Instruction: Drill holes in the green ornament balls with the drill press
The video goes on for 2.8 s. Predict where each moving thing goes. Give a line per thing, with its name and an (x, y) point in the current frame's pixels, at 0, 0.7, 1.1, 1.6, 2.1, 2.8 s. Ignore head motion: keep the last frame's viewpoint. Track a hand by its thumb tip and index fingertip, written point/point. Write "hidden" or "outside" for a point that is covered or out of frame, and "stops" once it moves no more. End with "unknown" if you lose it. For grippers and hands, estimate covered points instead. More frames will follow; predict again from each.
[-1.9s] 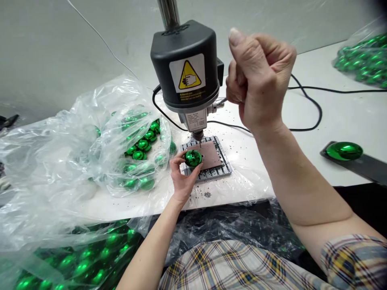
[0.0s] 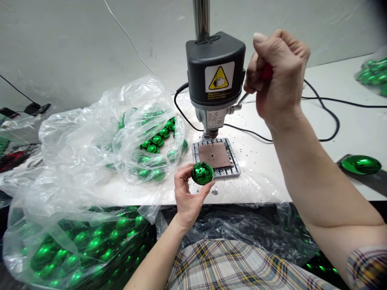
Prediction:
shiny green ornament ball: (203, 173) (192, 172) (202, 173) (213, 181) (271, 176) (233, 191)
drill press lever with red knob: (261, 76) (258, 61) stops
left hand: (212, 183)/(193, 169) (190, 175)/(185, 163) (191, 171)/(199, 168) (225, 195)/(204, 173) (211, 183)/(194, 164) (240, 204)/(229, 174)
right hand: (253, 44)/(269, 68) (263, 102)/(271, 92) (205, 183)/(206, 166) (218, 190)/(217, 169) (295, 177)/(266, 160) (246, 177)/(226, 174)

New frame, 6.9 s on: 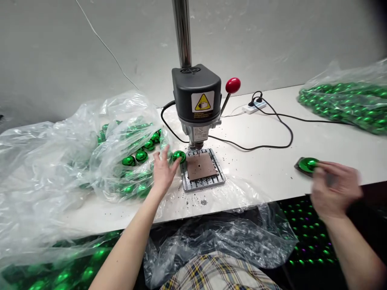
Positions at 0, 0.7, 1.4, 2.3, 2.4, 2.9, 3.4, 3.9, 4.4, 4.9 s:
shiny green ornament ball: (178, 157) (175, 164) (173, 176) (185, 176) (184, 180) (179, 181) (177, 172) (183, 168) (189, 164) (192, 160)
left hand: (179, 157)/(169, 146) (172, 157)/(175, 156) (170, 167)/(177, 171) (178, 169)/(185, 168) (177, 169)/(184, 169) (171, 169)/(184, 173) (178, 172)/(173, 162) (189, 169)/(182, 159) (195, 165)/(186, 157) (195, 158)/(189, 154)
right hand: (320, 166)/(314, 164) (238, 159)/(234, 158) (247, 166)/(245, 162) (224, 178)/(220, 177) (222, 177)/(218, 177) (248, 123)/(249, 114) (228, 50)/(229, 67) (225, 39)/(225, 63) unknown

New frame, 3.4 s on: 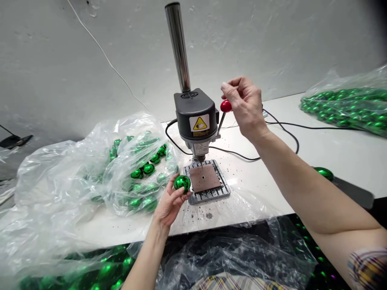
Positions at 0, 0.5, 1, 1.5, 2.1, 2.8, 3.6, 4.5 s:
shiny green ornament ball: (182, 184) (187, 180) (194, 176) (196, 172) (201, 173) stops
drill press lever with red knob: (225, 109) (226, 108) (225, 107) (223, 106) (224, 106) (227, 111) (238, 141) (236, 149)
left hand: (182, 185)/(178, 174) (193, 181)/(186, 172) (199, 177)/(190, 169) (199, 170)/(193, 166) (207, 177)/(200, 166) stops
right hand: (220, 81)/(223, 92) (217, 72)/(219, 88) unknown

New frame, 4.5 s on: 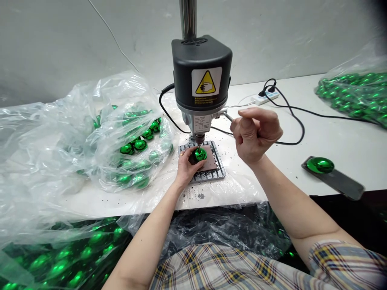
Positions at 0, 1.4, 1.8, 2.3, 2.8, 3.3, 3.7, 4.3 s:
shiny green ornament ball: hidden hidden hidden (143, 138) (166, 152) (182, 152) (193, 152) (199, 155)
drill press lever with red knob: (243, 129) (243, 91) (240, 89) (243, 82) (246, 84) stops
left hand: (205, 161)/(198, 148) (199, 226)/(197, 211) (153, 152)/(157, 150) (140, 135)/(145, 129) (161, 145)/(172, 148) (187, 153)/(181, 147) (197, 155)/(191, 145) (204, 161)/(197, 148)
right hand: (239, 126)/(240, 118) (228, 44)/(231, 51) (232, 49)/(231, 50) (233, 47)/(230, 49) (231, 42)/(231, 51) (238, 32)/(233, 48) (238, 34)/(232, 47) (239, 36)/(234, 51)

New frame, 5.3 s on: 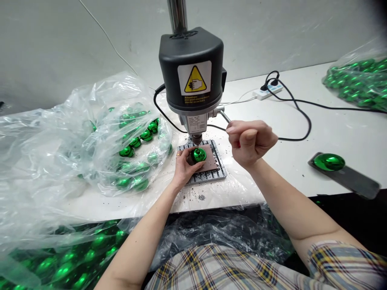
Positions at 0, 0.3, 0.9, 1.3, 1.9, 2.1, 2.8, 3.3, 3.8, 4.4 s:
shiny green ornament ball: (198, 155) (198, 156) (203, 228) hidden hidden hidden hidden hidden hidden hidden
shiny green ornament ball: hidden hidden hidden hidden (150, 135) (147, 141) (184, 156) (190, 153) (197, 154) (199, 155)
drill press lever with red knob: (239, 133) (246, 117) (237, 67) (236, 67) (236, 64) (235, 66) (237, 64) (239, 62) (238, 63) (247, 100)
left hand: (204, 161)/(197, 149) (204, 162)/(196, 149) (205, 236)/(207, 220) (195, 205)/(198, 205) (153, 135)/(155, 134) (142, 133)/(148, 135) (180, 151)/(181, 151) (195, 156)/(186, 147) (203, 161)/(195, 148) (206, 162)/(197, 150)
right hand: (241, 134)/(228, 135) (257, 83)/(234, 100) (241, 5)/(218, 38) (236, 14)/(217, 42) (234, 15)/(219, 42) (233, 21)/(220, 44) outside/(225, 43) outside/(225, 43) outside/(222, 44) (258, 25)/(239, 99)

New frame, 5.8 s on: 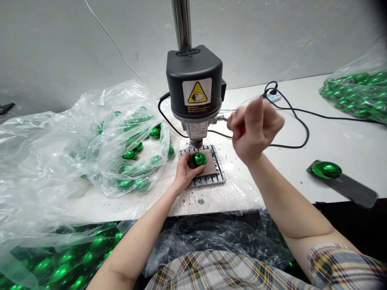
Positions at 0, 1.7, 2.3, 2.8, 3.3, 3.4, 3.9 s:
shiny green ornament ball: hidden (160, 142) (183, 157) (195, 156) (198, 157) stops
drill press lever with red knob: (242, 126) (237, 84) (237, 85) (241, 84) (241, 85) (241, 88) (244, 112)
left hand: (206, 166)/(198, 154) (165, 142)/(163, 138) (185, 156)/(176, 150) (201, 161)/(190, 154) (203, 161)/(195, 153) stops
right hand: (257, 104)/(236, 130) (229, 28)/(229, 78) (255, 8)/(230, 79) (262, 1)/(233, 79) (266, 5)/(233, 83) (262, 18)/(232, 88) (241, 63)/(232, 108)

